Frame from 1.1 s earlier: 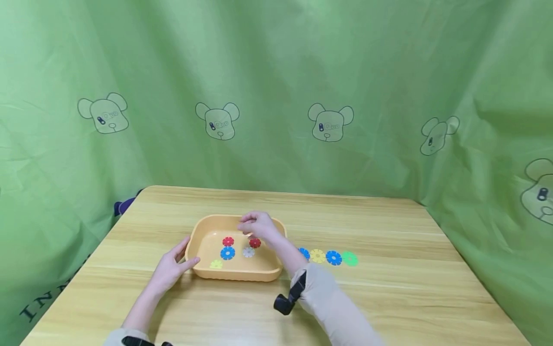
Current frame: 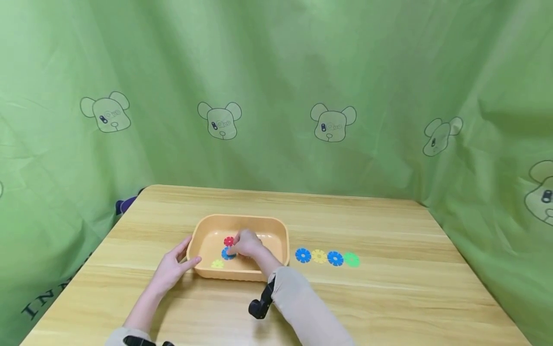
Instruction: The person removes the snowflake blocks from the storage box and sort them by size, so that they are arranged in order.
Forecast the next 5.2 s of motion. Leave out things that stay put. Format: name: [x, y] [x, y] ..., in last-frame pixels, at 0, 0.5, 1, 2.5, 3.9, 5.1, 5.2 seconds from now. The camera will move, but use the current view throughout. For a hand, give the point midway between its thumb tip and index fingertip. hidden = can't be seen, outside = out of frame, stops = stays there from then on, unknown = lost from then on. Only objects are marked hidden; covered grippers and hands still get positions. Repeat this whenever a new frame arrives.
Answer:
large blue snowflake block: [228, 254] [227, 253] [228, 252] [319, 241] [370, 262] stops
right hand: [245, 249] [245, 253] [246, 251] [335, 240] [385, 257] [375, 225] [368, 221]

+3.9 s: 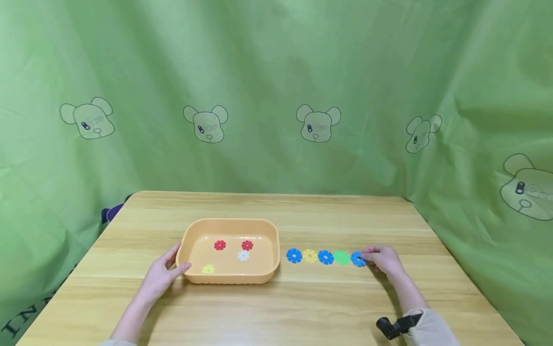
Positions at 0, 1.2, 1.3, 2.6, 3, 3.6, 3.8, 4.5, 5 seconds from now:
right hand: [374, 254] [362, 222] [355, 218] [255, 219] [235, 237] [222, 255] [223, 259] [224, 266] [229, 257]

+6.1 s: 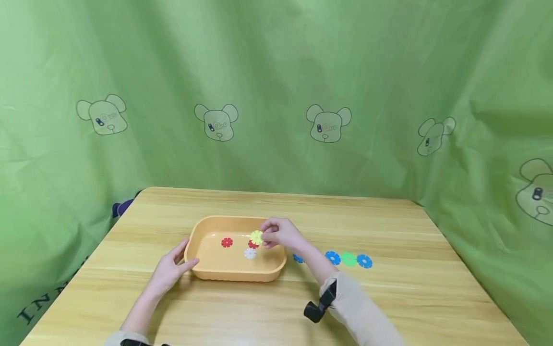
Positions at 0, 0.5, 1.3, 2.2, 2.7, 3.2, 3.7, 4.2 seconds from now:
small yellow snowflake block: [257, 237] [305, 234] [366, 247] [378, 261] stops
right hand: [274, 234] [322, 232] [381, 245] [395, 258] [396, 256] [377, 239] [349, 229] [309, 224]

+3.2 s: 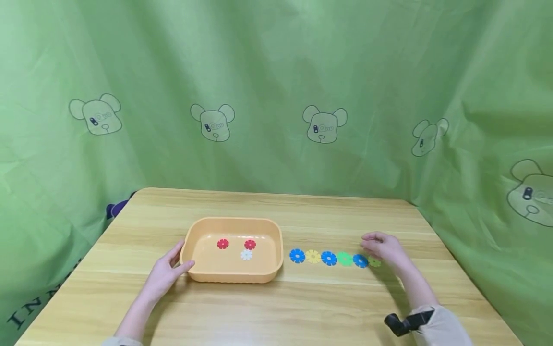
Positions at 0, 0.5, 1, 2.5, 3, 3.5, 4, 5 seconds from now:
small white snowflake block: [246, 255] [246, 255] [246, 255] [244, 256] [244, 256] [243, 248] [254, 232] [335, 237]
right hand: [373, 239] [345, 229] [306, 224] [260, 252] [261, 256] [260, 244] [271, 229] [350, 234]

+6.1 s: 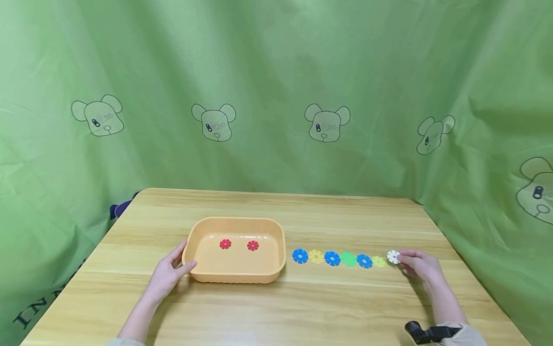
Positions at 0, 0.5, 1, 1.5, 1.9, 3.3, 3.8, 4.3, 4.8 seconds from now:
right hand: [406, 254] [407, 257] [408, 259] [408, 258] [405, 250] [294, 220] [267, 229] [264, 237] [263, 248]

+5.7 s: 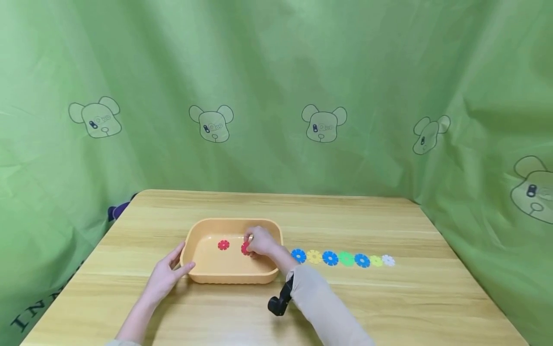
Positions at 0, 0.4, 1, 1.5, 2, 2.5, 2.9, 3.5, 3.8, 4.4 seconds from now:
small red snowflake block: [247, 248] [248, 239] [270, 232] [310, 236] [345, 242] [377, 248] [397, 250] [400, 257] stops
right hand: [261, 246] [262, 236] [285, 230] [325, 234] [359, 240] [391, 246] [411, 247] [413, 255] [417, 256] [418, 257]

